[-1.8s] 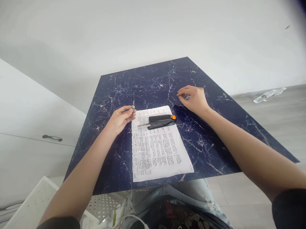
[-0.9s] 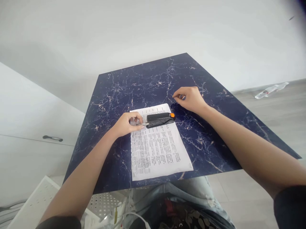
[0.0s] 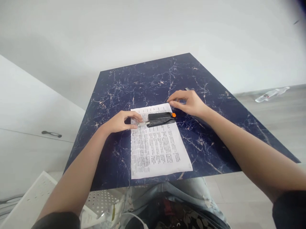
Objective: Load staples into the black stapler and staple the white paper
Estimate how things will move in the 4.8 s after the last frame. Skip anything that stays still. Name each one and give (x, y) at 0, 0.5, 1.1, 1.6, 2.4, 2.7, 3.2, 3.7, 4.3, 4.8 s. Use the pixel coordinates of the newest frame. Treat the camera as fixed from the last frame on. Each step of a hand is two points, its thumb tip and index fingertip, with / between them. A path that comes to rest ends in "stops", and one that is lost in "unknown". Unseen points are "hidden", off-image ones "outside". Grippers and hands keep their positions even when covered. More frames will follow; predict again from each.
black stapler with orange button: (161, 118) (159, 120) (158, 120) (170, 102) (192, 106) (190, 112) (187, 121) (185, 122) stops
white printed paper: (158, 142) (158, 142) (157, 143) (156, 140) (154, 120) (145, 115) (146, 114) (143, 113) stops
left hand: (139, 128)/(143, 122) (148, 122)/(149, 118) (145, 118)/(143, 110) (139, 117)/(132, 118) (140, 114)/(138, 109) (146, 117)/(144, 109) (161, 132)/(167, 120) (160, 131)/(164, 121) stops
right hand: (170, 105)/(168, 105) (158, 123)/(161, 120) (155, 124)/(160, 120) (165, 107)/(172, 105) (185, 113)/(196, 109) (184, 116)/(192, 114) (176, 124)/(180, 123) (177, 112)/(179, 122) stops

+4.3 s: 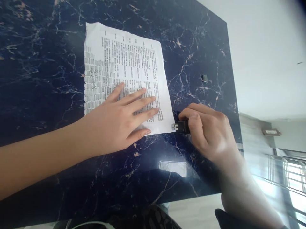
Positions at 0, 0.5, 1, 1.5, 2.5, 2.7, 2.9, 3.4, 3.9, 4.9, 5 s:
black stapler with orange button: (183, 126) (182, 126) (180, 125) (187, 122) (161, 104) (143, 110) (149, 119) (191, 130) (196, 133) (102, 119) (102, 119)
white printed paper: (128, 83) (128, 83) (128, 83) (129, 83) (142, 114) (134, 112) (140, 125) (180, 132) (179, 131) (78, 126) (78, 126)
left hand: (147, 128)/(158, 111) (149, 129)/(159, 112) (148, 129)/(159, 112) (148, 129)/(159, 112) (129, 82)/(131, 99) (69, 6)/(70, 52) (86, 31)/(72, 54) (108, 58)/(87, 69) (76, 16)/(39, 28) unknown
right hand: (191, 112)/(182, 126) (190, 113)/(182, 127) (187, 114)/(181, 126) (201, 110)/(200, 127) (165, 118)/(176, 116) (150, 126)/(156, 122) (158, 137)/(162, 136) (199, 147)/(201, 144) (195, 85)/(199, 71) (28, 38)/(73, 25) (43, 25)/(82, 19)

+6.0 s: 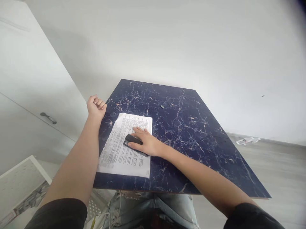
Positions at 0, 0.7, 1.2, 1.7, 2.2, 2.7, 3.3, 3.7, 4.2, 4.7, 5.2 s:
black stapler with orange button: (136, 144) (138, 146) (138, 143) (132, 138) (157, 144) (162, 135) (160, 137) (160, 138) (169, 132) (169, 135) (166, 134)
white printed paper: (130, 144) (130, 144) (130, 144) (127, 141) (152, 144) (166, 147) stops
small strip of staples: hidden hidden hidden hidden hidden hidden hidden hidden hidden (136, 122) (155, 120)
left hand: (98, 97)/(93, 104) (101, 96)/(95, 104) (106, 95)/(100, 104) (123, 106)/(115, 109) (125, 104)/(115, 111) (154, 123)/(151, 127) (153, 143)/(158, 125) (156, 138)/(159, 124) (146, 111)/(160, 119) (149, 116)/(152, 109) (173, 145)/(173, 145)
right hand: (128, 147)/(128, 137) (144, 112)/(143, 106) (135, 149)/(133, 136) (134, 147)/(134, 139) (165, 149)/(166, 147) (169, 138)/(170, 137) (176, 135)/(168, 132) (168, 141)/(166, 130) (178, 136)/(172, 136) (172, 136)/(173, 133) (177, 142)/(174, 140)

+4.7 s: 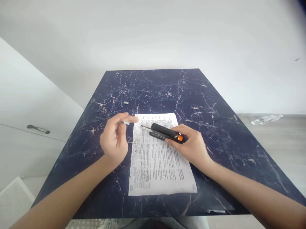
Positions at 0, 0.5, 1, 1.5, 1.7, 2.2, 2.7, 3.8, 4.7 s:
small strip of staples: (126, 123) (148, 118) (172, 112) (198, 106) stops
small strip of staples: (126, 102) (126, 102) hidden hidden hidden (140, 131) hidden hidden hidden
left hand: (125, 124)/(129, 113) (166, 160)/(165, 162) (127, 111)/(127, 102) (125, 114)/(127, 115) (127, 114)/(126, 114) (138, 126)/(146, 124) (146, 134)/(150, 133) (145, 135)/(147, 136) (143, 137)/(141, 135)
right hand: (167, 140)/(169, 136) (170, 157)/(164, 159) (193, 109)/(195, 108) (209, 104)/(204, 101) (201, 107)/(196, 106) (164, 140)/(160, 129) (165, 140)/(160, 132) (165, 141)/(161, 133) (171, 132)/(167, 126)

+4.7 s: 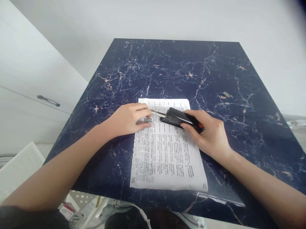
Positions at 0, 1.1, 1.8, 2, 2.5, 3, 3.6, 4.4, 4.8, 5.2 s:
black stapler with orange button: (182, 120) (180, 123) (178, 124) (179, 124) (177, 131) (181, 126) (182, 125) (184, 133) (182, 139) (184, 139)
left hand: (150, 124)/(148, 121) (155, 118)/(155, 115) (156, 123)/(154, 122) (152, 126)/(155, 124) (160, 134)/(159, 117) (163, 133)/(159, 121) (164, 142)/(168, 135) (167, 143)/(171, 137) (167, 144)/(169, 140) (168, 144)/(169, 142)
right hand: (186, 123)/(182, 115) (185, 125)/(180, 118) (184, 127)/(178, 120) (183, 127)/(177, 121) (183, 137)/(178, 130) (184, 133)/(181, 122) (188, 128)/(183, 118) (177, 145)/(177, 125) (176, 151)/(175, 133) (178, 148)/(173, 130)

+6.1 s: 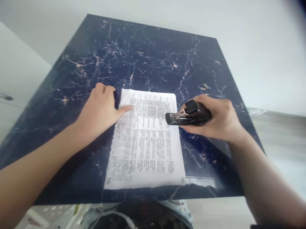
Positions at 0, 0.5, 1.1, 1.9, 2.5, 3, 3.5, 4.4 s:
black stapler with orange button: (190, 114) (197, 116) (194, 119) (186, 122) (183, 124) (181, 124) (179, 125) (186, 123)
white printed paper: (147, 138) (135, 105) (139, 106) (130, 103) (130, 106) stops
left hand: (132, 110)/(116, 94) (112, 91)/(106, 83) (155, 138)/(169, 127) (155, 146)/(173, 135) (152, 145)/(173, 137) (151, 146)/(172, 136) (159, 147)/(170, 131) (157, 141)/(171, 133)
right hand: (181, 125)/(185, 112) (196, 121)/(191, 111) (192, 124)/(186, 120) (189, 111)/(179, 121) (186, 113)/(177, 121) (184, 113)/(178, 122) (179, 118)/(179, 124) (192, 108)/(183, 123)

